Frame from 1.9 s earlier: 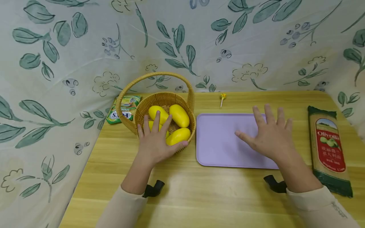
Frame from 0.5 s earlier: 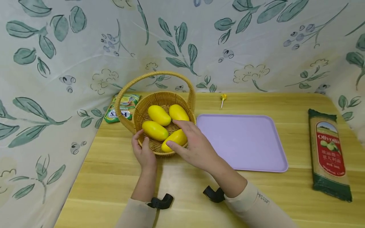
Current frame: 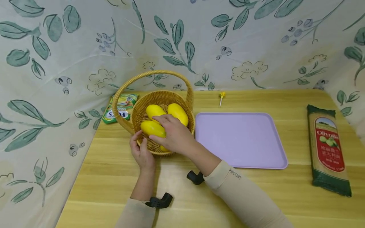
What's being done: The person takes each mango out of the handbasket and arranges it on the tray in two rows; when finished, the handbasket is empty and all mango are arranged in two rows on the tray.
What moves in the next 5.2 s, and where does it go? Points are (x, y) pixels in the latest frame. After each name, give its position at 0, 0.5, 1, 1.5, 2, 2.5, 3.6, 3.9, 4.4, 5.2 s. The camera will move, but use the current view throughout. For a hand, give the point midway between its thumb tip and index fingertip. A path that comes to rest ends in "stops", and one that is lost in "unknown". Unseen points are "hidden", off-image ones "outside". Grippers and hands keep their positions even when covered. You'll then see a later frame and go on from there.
yellow mango: (153, 129) (150, 129) (149, 129) (148, 123) (160, 120) (181, 127) (211, 112) (207, 116) (204, 115) (203, 115)
right hand: (153, 127) (153, 132) (153, 131) (152, 124) (164, 121) (186, 127) (218, 111) (214, 114) stops

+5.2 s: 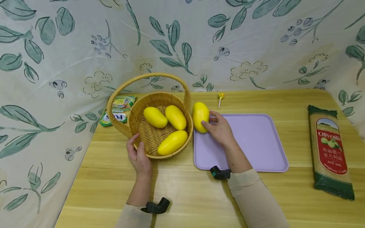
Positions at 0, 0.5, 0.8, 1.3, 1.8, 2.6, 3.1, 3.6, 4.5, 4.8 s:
right hand: (209, 116) (212, 115) (214, 110) (184, 126) (154, 118) (149, 113) (150, 117) (151, 117) (155, 112) (165, 121)

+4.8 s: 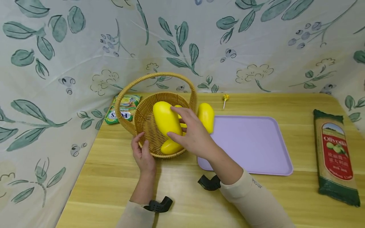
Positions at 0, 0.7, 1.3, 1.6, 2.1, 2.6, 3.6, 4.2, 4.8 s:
yellow mango: (167, 120) (196, 138) (230, 122) (243, 116) (244, 116) (246, 120) (249, 121) (245, 120) (245, 120)
right hand: (171, 121) (201, 140) (237, 125) (250, 116) (251, 115) (252, 119) (257, 119) (233, 123) (191, 146)

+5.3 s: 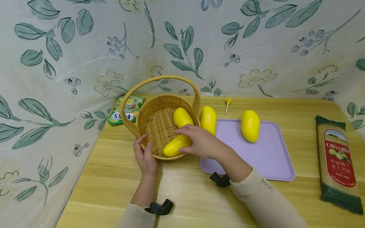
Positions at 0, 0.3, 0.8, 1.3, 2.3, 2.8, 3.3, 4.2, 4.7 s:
yellow mango: (177, 146) (176, 145) (175, 147) (173, 144) (208, 124) (226, 124) (236, 127) (221, 142) (212, 148)
right hand: (178, 143) (176, 145) (177, 146) (175, 144) (211, 125) (229, 125) (240, 120) (224, 133) (215, 140)

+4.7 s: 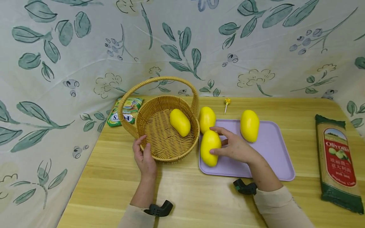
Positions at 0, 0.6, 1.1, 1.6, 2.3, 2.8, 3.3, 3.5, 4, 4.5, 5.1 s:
yellow mango: (210, 148) (208, 153) stops
yellow mango: (180, 122) (180, 122) (180, 122) (180, 122) (180, 122) (180, 122) (180, 122) (180, 122) (172, 119) (170, 121) (169, 122)
right hand: (213, 140) (210, 145) (210, 146) (211, 146) (211, 142) (176, 154) (164, 126) (167, 119) (171, 116) (170, 119) (171, 122)

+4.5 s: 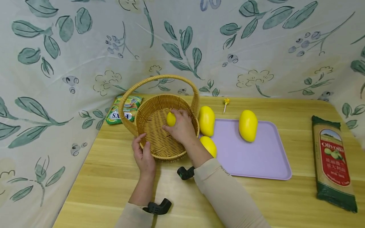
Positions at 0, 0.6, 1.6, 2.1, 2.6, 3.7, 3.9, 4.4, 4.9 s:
yellow mango: (172, 119) (171, 120) (167, 116) (171, 117) (176, 126) (218, 147) (234, 144) (247, 152) (249, 157)
right hand: (169, 118) (171, 121) (167, 115) (168, 113) (171, 126) (216, 146) (232, 137) (246, 142) (249, 147)

